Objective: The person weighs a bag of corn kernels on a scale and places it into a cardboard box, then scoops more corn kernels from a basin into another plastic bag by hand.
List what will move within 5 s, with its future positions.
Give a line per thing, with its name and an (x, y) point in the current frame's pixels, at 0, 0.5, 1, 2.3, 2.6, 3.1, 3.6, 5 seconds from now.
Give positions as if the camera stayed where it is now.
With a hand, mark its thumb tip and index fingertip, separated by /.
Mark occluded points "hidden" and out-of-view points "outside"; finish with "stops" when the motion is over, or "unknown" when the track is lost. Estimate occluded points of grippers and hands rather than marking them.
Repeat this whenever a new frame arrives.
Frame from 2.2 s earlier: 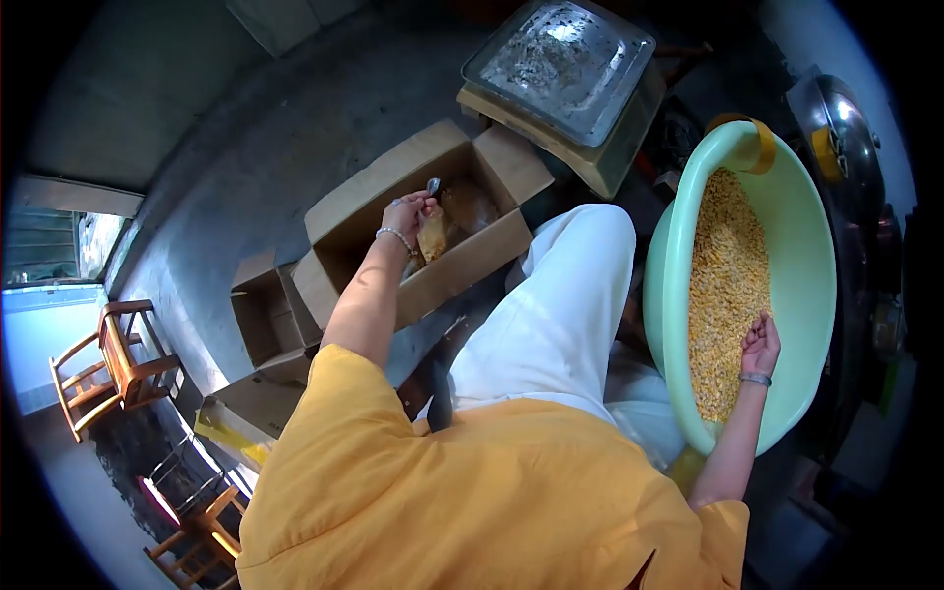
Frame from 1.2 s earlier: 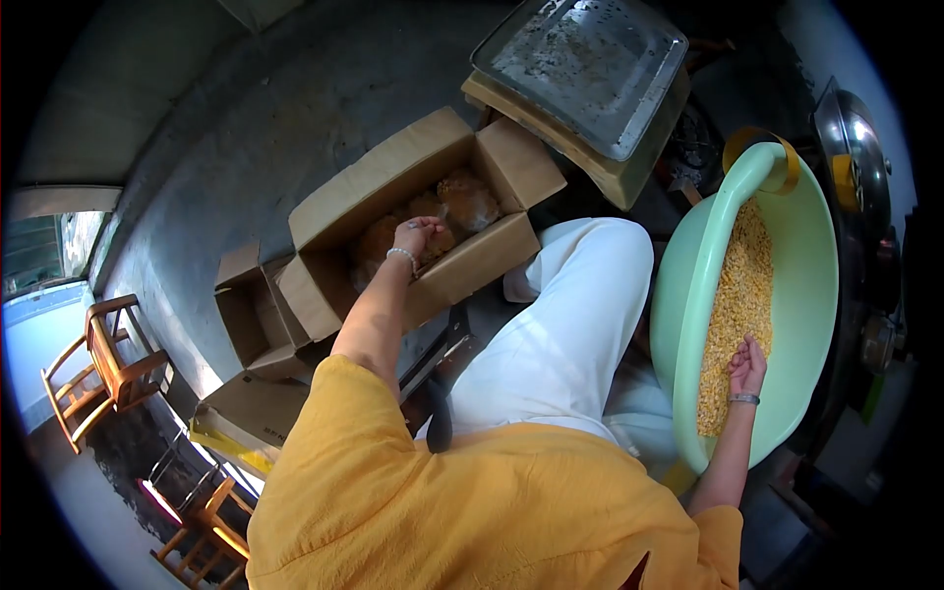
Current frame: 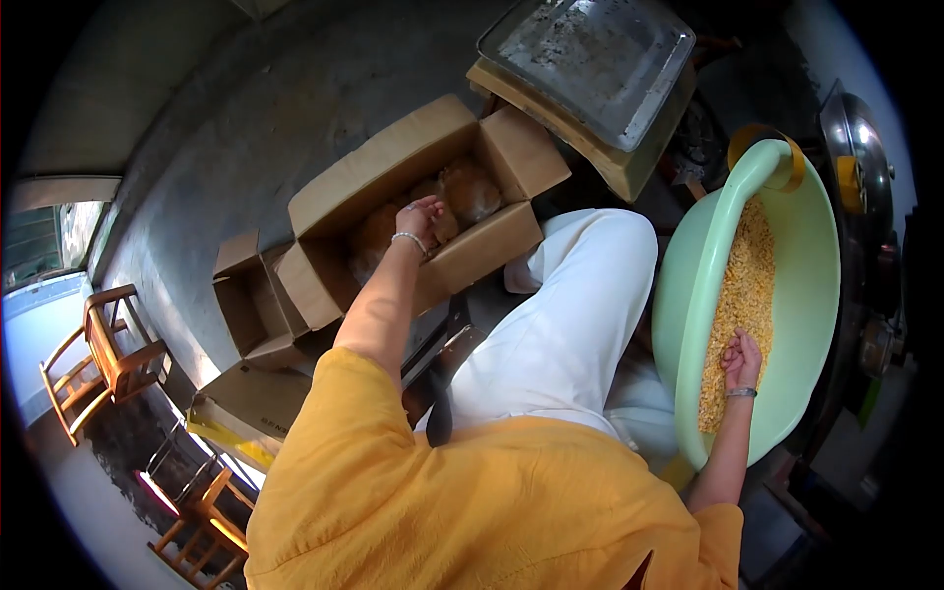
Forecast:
left hand: (433, 207)/(435, 197) (451, 226)/(451, 213) (452, 233)/(451, 229) (433, 244)/(424, 241) (443, 237)/(435, 234) (544, 188)/(551, 177) (719, 386)/(724, 361) (692, 379)/(700, 348)
right hand: (744, 335)/(738, 329) (744, 335)/(739, 329) (743, 336)/(737, 330) (745, 336)/(739, 329) (743, 334)/(737, 327) (723, 334)/(716, 337) (705, 352)/(702, 348) (633, 476)/(626, 473)

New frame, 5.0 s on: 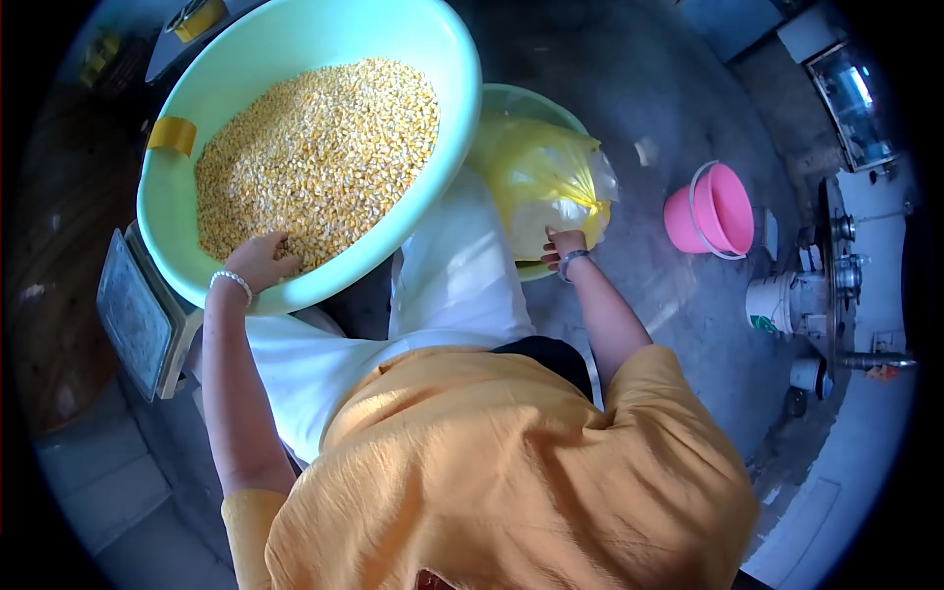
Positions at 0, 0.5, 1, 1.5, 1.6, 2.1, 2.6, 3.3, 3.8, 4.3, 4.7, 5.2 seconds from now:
clear plastic bag with handles: hidden hidden (554, 209) (436, 139) (383, 142) (260, 205) (252, 210) (261, 206) (272, 199) (261, 204) (249, 204) (246, 186)
left hand: (297, 261)/(285, 242) (296, 259)/(285, 237) (295, 256)/(284, 239) (279, 227)/(265, 203) (267, 216)/(260, 183) (238, 221)/(235, 213) (227, 201)/(223, 202) (192, 207)/(188, 193) (257, 241)/(256, 211) (262, 230)/(245, 201) (225, 213)/(212, 182) (205, 233)/(195, 227)
right hand: (546, 231)/(546, 238) (545, 240)/(546, 240) (605, 176)/(600, 170) (485, 34)/(487, 31) (397, 46)/(395, 44) (304, 96)/(297, 86) (266, 168)/(220, 101) (276, 133)/(282, 136) (281, 139)/(284, 144) (287, 201)/(270, 197) (273, 180)/(244, 183) (282, 233)/(265, 237)

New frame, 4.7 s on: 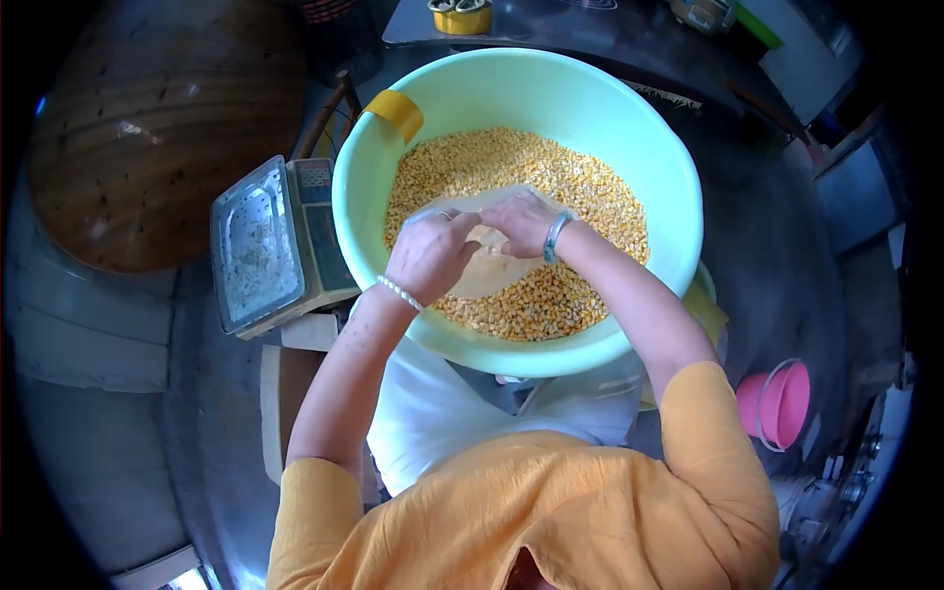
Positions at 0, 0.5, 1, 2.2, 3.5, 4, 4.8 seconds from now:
clear plastic bag with handles: (484, 251) (473, 224) (472, 226) (486, 228) (472, 230) (475, 227) (476, 214)
left hand: (467, 250)/(470, 213) (410, 240)/(401, 227) (439, 262)/(442, 255) (424, 252)/(407, 211) (418, 237)/(414, 224) (419, 234)/(417, 229) (408, 221)/(395, 207)
right hand: (507, 238)/(474, 222) (485, 286)/(460, 277) (497, 279)/(477, 277) (573, 219)/(581, 206) (468, 172)/(477, 186) (460, 212)/(462, 213) (453, 261)/(444, 249)

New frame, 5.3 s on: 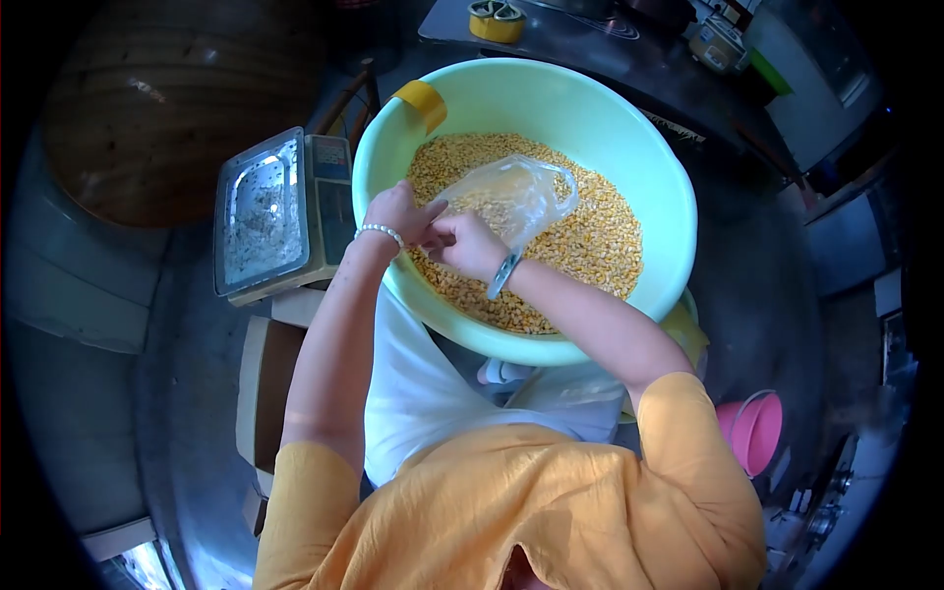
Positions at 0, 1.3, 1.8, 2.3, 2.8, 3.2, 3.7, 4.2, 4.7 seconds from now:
clear plastic bag with handles: (501, 205) (491, 217) stops
left hand: (443, 208)/(409, 201) (428, 226)/(427, 200) (431, 227)/(428, 190) (418, 222)/(428, 211) (421, 232)/(429, 236) (424, 239)/(422, 241) (417, 238)/(423, 235) (427, 229)/(429, 225) (429, 230)/(431, 229)
right hand: (430, 257)/(419, 246) (561, 231)/(573, 225) (566, 221)/(575, 225) (596, 151)/(595, 164) (444, 229)/(454, 233) (445, 209)/(451, 211) (488, 192)/(479, 165) (596, 147)/(592, 139) (538, 232)/(556, 217)

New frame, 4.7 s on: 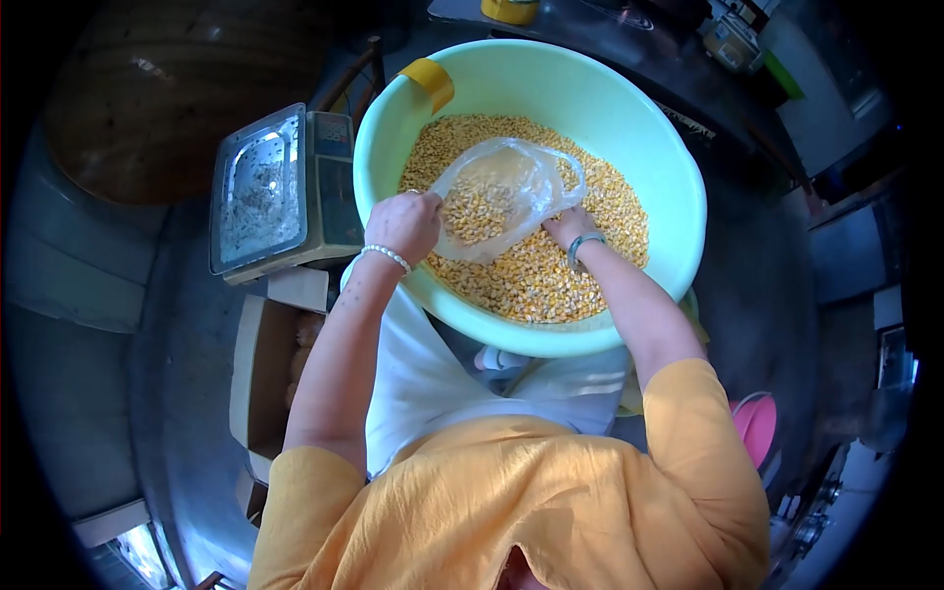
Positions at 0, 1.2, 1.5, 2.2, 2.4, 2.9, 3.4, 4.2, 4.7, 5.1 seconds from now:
left hand: (432, 211)/(434, 210) (431, 213)/(433, 212) (431, 213)/(433, 213) (431, 210)/(431, 212) (431, 210)/(431, 212) (423, 203)/(432, 194) (423, 212)/(436, 183) (425, 210)/(439, 185) stops
right hand: (543, 218)/(562, 203) (608, 170)/(601, 182) (623, 175)/(613, 179) (622, 157)/(613, 171) (626, 133)/(618, 150) (518, 128)/(521, 149) (472, 167)/(480, 181) (504, 184)/(496, 183) (586, 135)/(578, 129) (551, 216)/(558, 210)

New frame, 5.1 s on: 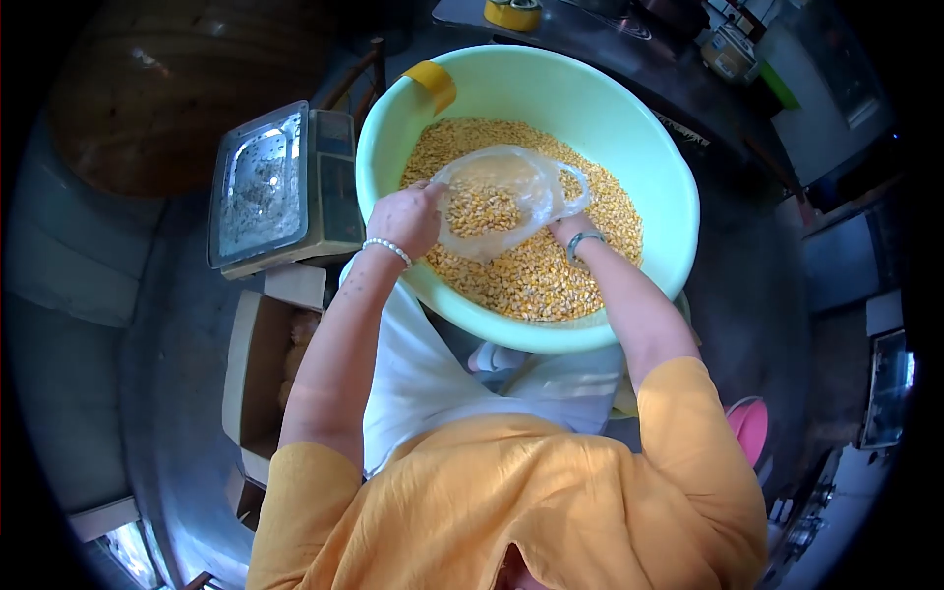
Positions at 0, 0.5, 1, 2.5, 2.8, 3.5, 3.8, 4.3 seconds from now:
clear plastic bag with handles: (496, 201) (496, 200) (500, 200) (473, 205) (482, 203) (493, 196) stops
right hand: (547, 219)/(554, 212) (561, 208)/(564, 210) (620, 180)/(608, 183) (488, 147)/(497, 171) (452, 188)/(466, 196) (479, 241)/(465, 242) (483, 248)/(471, 249) (575, 207)/(579, 202)

